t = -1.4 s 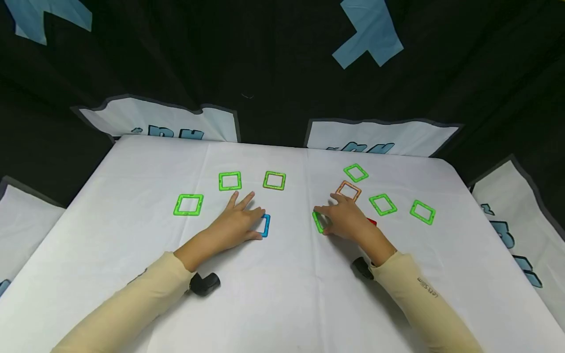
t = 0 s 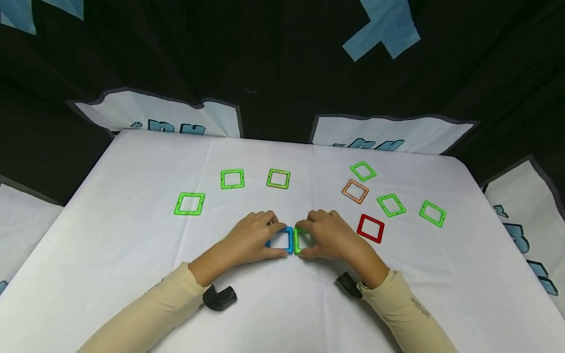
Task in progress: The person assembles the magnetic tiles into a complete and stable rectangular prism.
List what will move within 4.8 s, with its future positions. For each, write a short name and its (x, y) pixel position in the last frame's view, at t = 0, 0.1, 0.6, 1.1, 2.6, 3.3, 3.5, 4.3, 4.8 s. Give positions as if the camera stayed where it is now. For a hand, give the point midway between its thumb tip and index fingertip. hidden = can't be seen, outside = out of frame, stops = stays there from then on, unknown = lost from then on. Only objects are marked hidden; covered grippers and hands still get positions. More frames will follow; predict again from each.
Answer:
green square magnetic tile: (190, 204) (190, 204) (190, 204) (190, 204) (217, 210) (258, 233) (262, 234) stops
left hand: (279, 240) (279, 240) (279, 243) (278, 243) (219, 207) (259, 233) (262, 234) stops

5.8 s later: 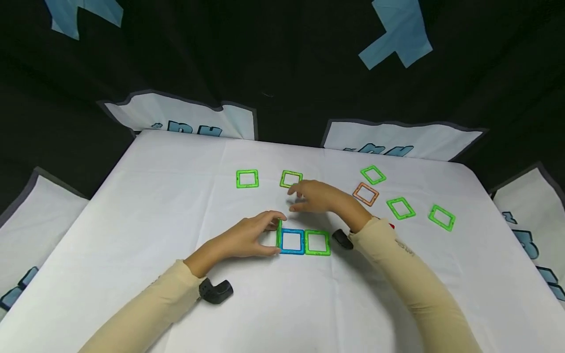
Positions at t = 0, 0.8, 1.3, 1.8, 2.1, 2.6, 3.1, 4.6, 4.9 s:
green square magnetic tile: (247, 178) (252, 186) (275, 205) (297, 207) (295, 214) (292, 220) stops
right hand: (281, 203) (248, 189) (274, 203) (299, 212) (298, 218) (293, 223) stops

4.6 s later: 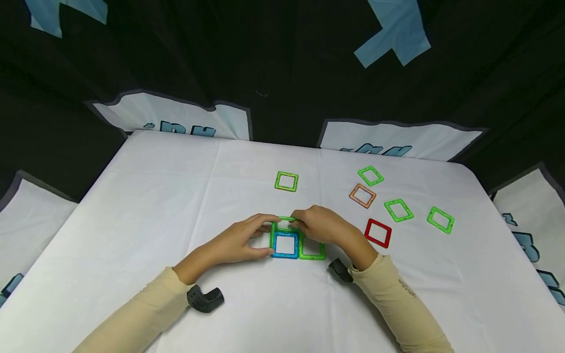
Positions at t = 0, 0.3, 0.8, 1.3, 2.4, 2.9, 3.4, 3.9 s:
lime green square magnetic tile: (286, 181) (286, 181) (286, 181) (286, 182) (300, 195) (315, 201) (313, 240) (289, 255)
right hand: (286, 226) (285, 226) (283, 203) (285, 195) (292, 193) (311, 194) (312, 232) (288, 248)

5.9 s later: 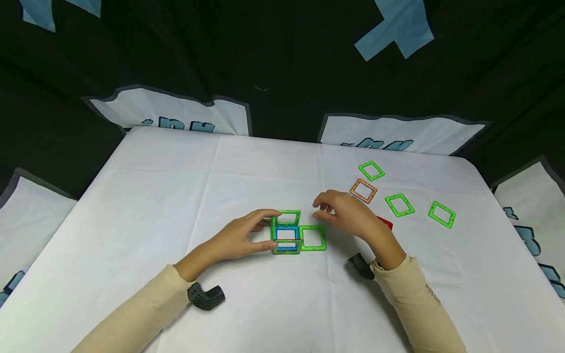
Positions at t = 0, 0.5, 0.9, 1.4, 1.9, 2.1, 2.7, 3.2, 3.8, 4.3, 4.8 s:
orange square magnetic tile: (364, 191) (364, 191) (363, 190) (361, 192) (359, 194) (357, 194) (347, 191) (322, 198) (292, 214) (289, 221) (288, 224)
right hand: (307, 212) (339, 189) (351, 190) (351, 192) (349, 194) (348, 194) (338, 193) (314, 201) (284, 217) (278, 224) (279, 228)

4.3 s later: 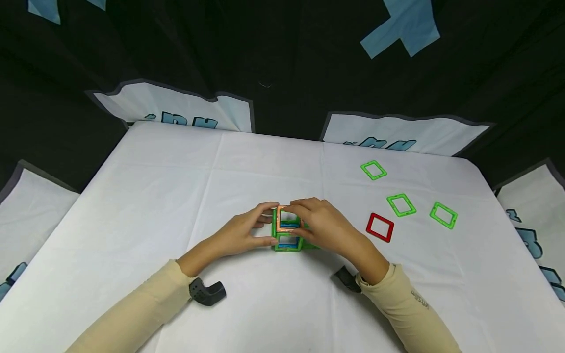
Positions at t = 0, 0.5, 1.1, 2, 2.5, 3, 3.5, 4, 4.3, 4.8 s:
green square magnetic tile: (402, 205) (402, 205) (402, 205) (402, 205) (401, 204) (400, 203) (366, 192) (340, 194) (335, 196) (321, 204)
right hand: (280, 221) (280, 225) (281, 227) (309, 203) (371, 192) (386, 201) (355, 195) (332, 204) (328, 200) (320, 203)

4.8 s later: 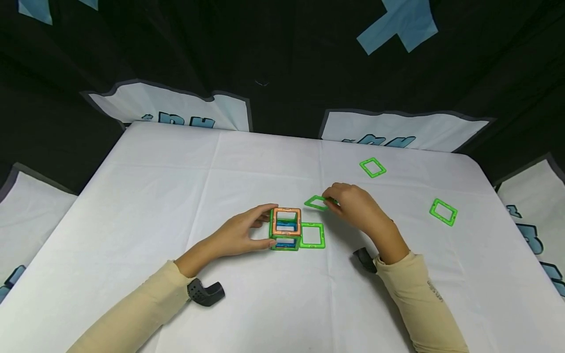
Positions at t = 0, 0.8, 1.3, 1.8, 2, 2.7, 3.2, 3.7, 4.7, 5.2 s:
green square magnetic tile: (320, 203) (313, 216) stops
red square magnetic tile: (379, 225) (379, 225) (379, 225) (379, 225) (379, 225) (375, 224) (358, 222) (343, 229) (333, 229) (328, 228)
right hand: (318, 202) (306, 212) (311, 208) (359, 201) (366, 203) (366, 215) (350, 210) (337, 219) (323, 212) (320, 211)

